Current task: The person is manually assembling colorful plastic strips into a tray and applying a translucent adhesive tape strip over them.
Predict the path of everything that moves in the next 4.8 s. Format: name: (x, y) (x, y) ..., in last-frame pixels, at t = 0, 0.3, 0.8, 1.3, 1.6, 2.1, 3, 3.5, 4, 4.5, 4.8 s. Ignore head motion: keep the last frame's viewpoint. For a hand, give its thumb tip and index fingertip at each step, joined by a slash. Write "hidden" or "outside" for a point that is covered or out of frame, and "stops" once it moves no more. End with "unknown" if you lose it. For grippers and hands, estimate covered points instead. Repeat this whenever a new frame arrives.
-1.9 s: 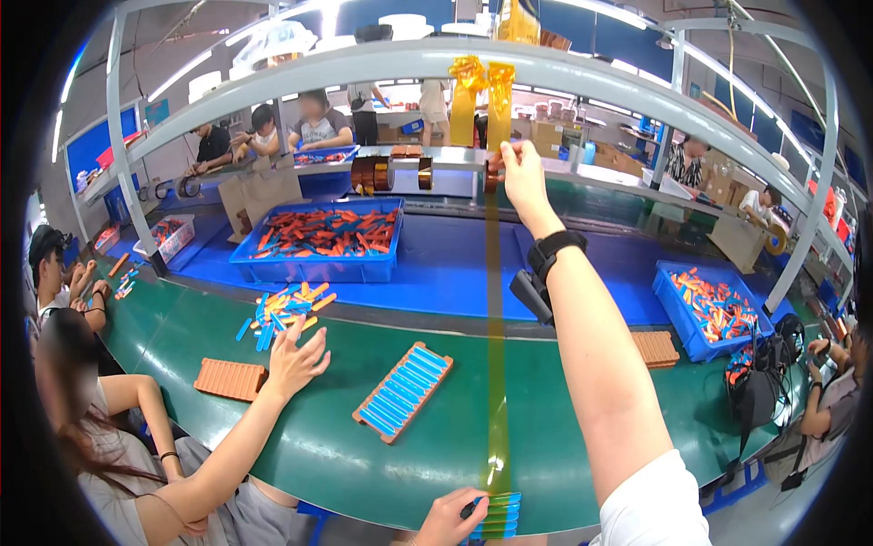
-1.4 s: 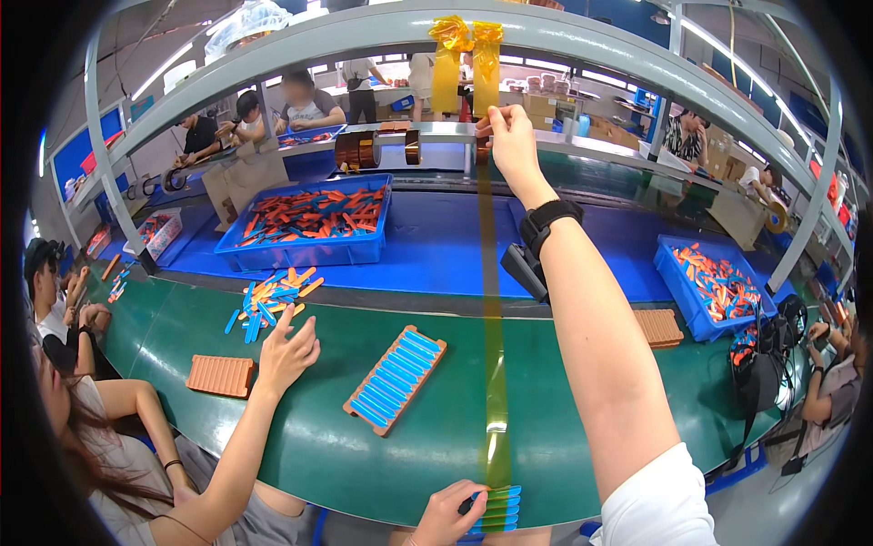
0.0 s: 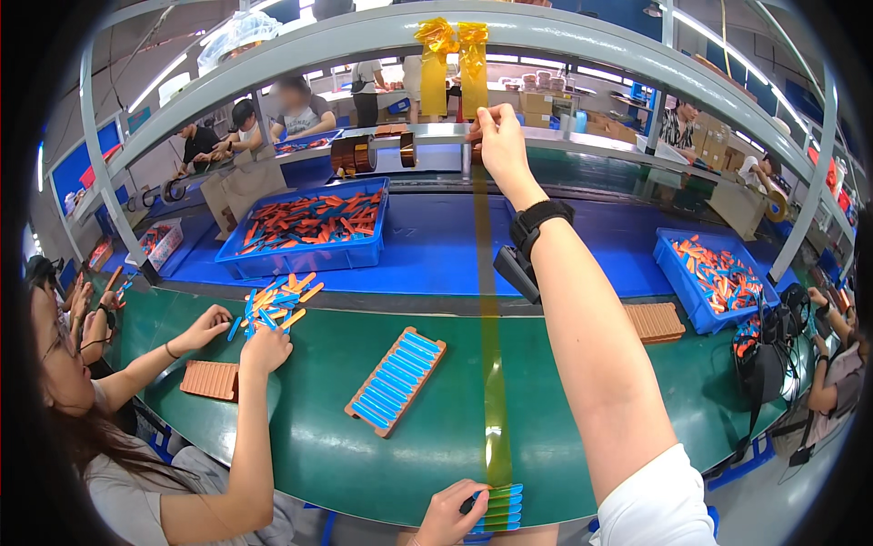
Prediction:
translucent amber tape with attached blue strips: (492, 382) (493, 382) (493, 383) (491, 382) (489, 379) (496, 373) (506, 386) (513, 399) (517, 401) (520, 401) (523, 405)
left hand: (487, 496)/(488, 490) (486, 496)/(486, 490) (487, 496)/(487, 490) (488, 496)/(486, 491) (486, 496)/(485, 493) (491, 495)/(489, 489) (405, 419)/(356, 361) (401, 413)/(356, 359) (399, 437)/(367, 380) (388, 436)/(365, 394) (394, 430)/(351, 372)
right hand: (479, 110)/(480, 118) (480, 109)/(481, 116) (481, 109)/(481, 118) (486, 230)/(499, 223) (495, 301)/(515, 278) (504, 337)/(513, 305) (518, 488)/(504, 484) (527, 491)/(517, 493) (533, 491)/(524, 492) stops

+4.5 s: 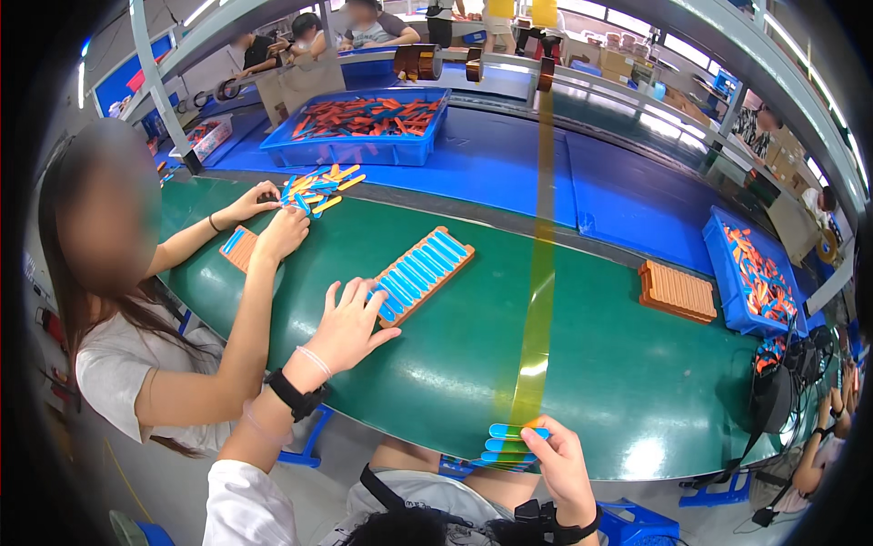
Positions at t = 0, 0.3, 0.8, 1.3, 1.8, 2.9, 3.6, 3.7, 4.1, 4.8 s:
orange tray of blue strips: (419, 276) (418, 278) (464, 359) (481, 365) (510, 391) stops
translucent amber tape with attached blue strips: (536, 328) (539, 333) (540, 339) (530, 363) (519, 386) (513, 383) (512, 381) (512, 382) (512, 377) (516, 372)
left hand: (394, 335)/(381, 286) (401, 331)/(372, 262) (464, 435)/(427, 361) (455, 433)/(450, 382) (464, 470)/(470, 420) (455, 469)/(447, 470) (457, 469)/(447, 470) (456, 470)/(446, 469) (459, 467)/(457, 468) (446, 424)/(467, 416)
right hand: (525, 433)/(517, 430) (530, 432)/(520, 433) (530, 435)/(521, 432) (487, 486)/(488, 478) (509, 472)/(526, 467) (517, 457)/(545, 460) (522, 441)/(543, 434) (522, 439)/(543, 433) (521, 441)/(538, 440) (503, 456)/(518, 456)

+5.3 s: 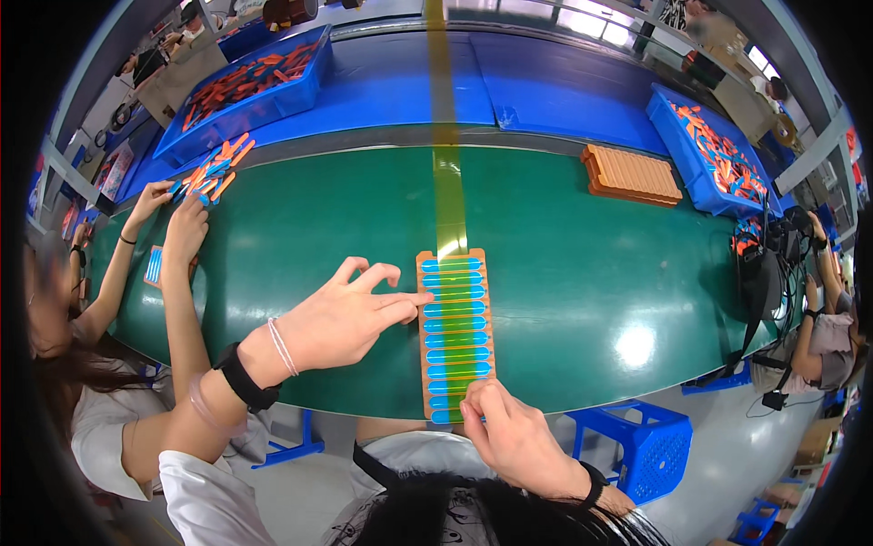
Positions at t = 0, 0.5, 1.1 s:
left hand: (377, 317)/(409, 311) (443, 165)/(445, 174) (458, 196)/(458, 205)
right hand: (463, 412)/(480, 407) (453, 400)/(475, 389) (454, 229)/(472, 219)

